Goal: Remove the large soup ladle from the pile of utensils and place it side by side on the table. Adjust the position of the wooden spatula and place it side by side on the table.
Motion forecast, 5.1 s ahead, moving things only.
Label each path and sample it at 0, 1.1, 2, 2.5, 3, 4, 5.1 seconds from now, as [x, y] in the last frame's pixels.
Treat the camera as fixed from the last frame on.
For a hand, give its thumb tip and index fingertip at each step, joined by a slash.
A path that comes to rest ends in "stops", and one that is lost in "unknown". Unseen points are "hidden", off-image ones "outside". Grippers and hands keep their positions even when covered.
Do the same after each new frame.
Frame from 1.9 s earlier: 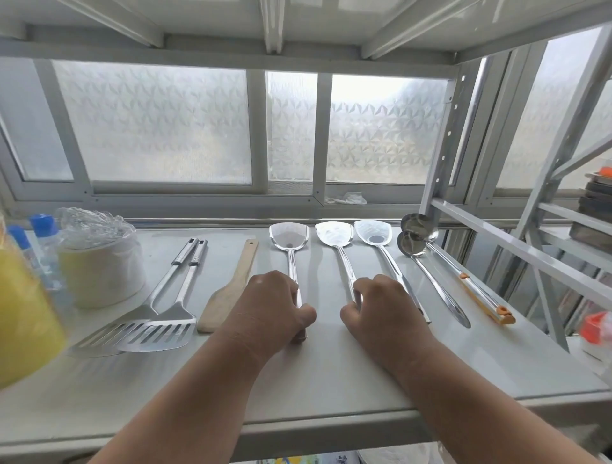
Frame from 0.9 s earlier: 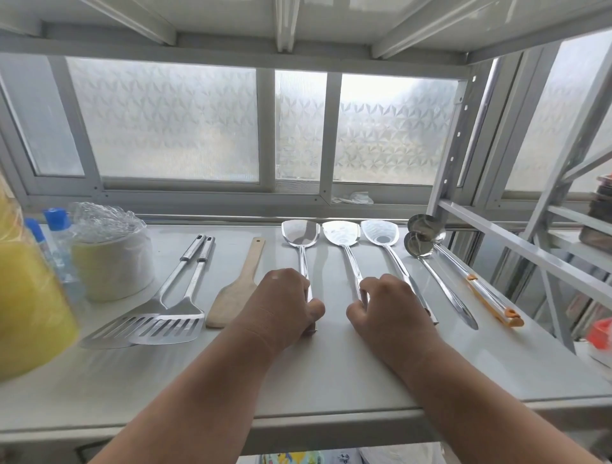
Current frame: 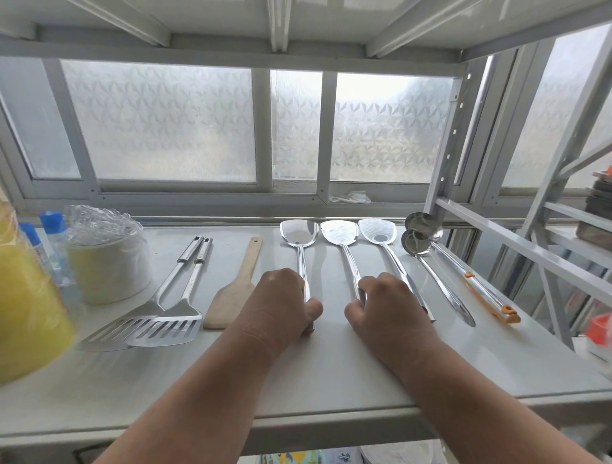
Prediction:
wooden spatula: [238, 284] [238, 284] [208, 239] [185, 222] [314, 244] [241, 290] [233, 298]
left hand: [309, 302]/[297, 314] [309, 287]/[293, 294] [161, 184]/[166, 191] [183, 97]/[159, 82] [308, 297]/[312, 288] [256, 300]/[259, 295] [257, 294]/[258, 283]
right hand: [357, 303]/[369, 309] [356, 294]/[366, 294] [266, 255]/[264, 214] [236, 279]/[233, 299] [332, 273]/[321, 294] [236, 334]/[244, 344] [244, 335]/[255, 340]

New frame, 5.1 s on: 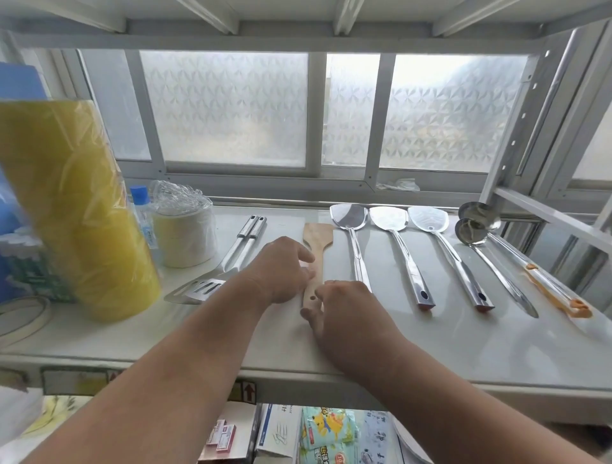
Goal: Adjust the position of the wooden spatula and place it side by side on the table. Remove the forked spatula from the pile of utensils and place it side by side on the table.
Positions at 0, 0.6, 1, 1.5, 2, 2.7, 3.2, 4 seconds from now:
wooden spatula: [316, 260] [274, 245] stops
slotted steel turner: [223, 265] [223, 265] [216, 265] [248, 214] [253, 205] [224, 240] [214, 244] [220, 244]
slotted steel turner: [236, 265] [240, 253] [234, 270] [262, 212] [264, 187] [269, 225] [272, 243] [260, 243]
left hand: [314, 269]/[314, 259] [240, 282]/[218, 275] [224, 301]/[207, 289] [235, 235]/[221, 209] [287, 225]/[290, 243] [216, 272]/[227, 267] [210, 284]/[201, 292] [216, 279]/[206, 290]
right hand: [307, 302]/[315, 308] [303, 274]/[288, 263] [277, 263]/[266, 250] [310, 203]/[317, 201] [280, 225]/[295, 244] [254, 263]/[248, 261] [244, 270]/[255, 272] [240, 281]/[245, 284]

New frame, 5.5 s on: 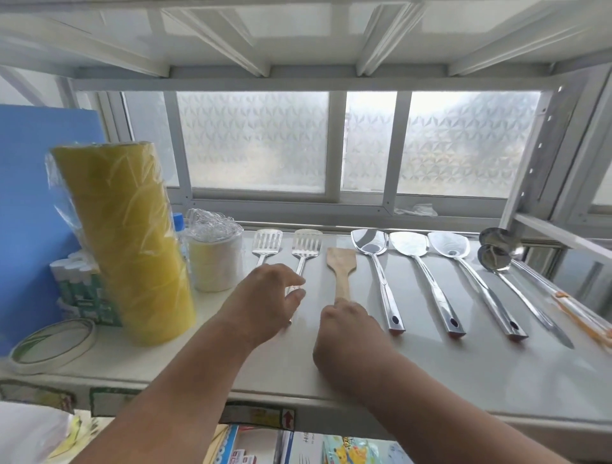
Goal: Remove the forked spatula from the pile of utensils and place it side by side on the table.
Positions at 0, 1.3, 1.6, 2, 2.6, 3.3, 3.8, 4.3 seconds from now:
wooden spatula: [342, 280] [342, 281] [341, 280] [356, 275] stops
slotted steel turner: [300, 268] [306, 271] [308, 271] [332, 270] stops
left hand: [302, 286]/[304, 276] [307, 302]/[304, 313] [306, 303]/[305, 314] [371, 288]/[367, 279] [401, 303]/[388, 312] [401, 299]/[397, 308] [401, 306]/[390, 318] [405, 306]/[397, 320]
right hand: [334, 333]/[326, 334] [337, 333]/[325, 333] [330, 335]/[327, 331] [430, 285]/[423, 280] [439, 318]/[434, 312] [440, 318]/[450, 325] [440, 315]/[451, 324] [434, 311]/[447, 322]

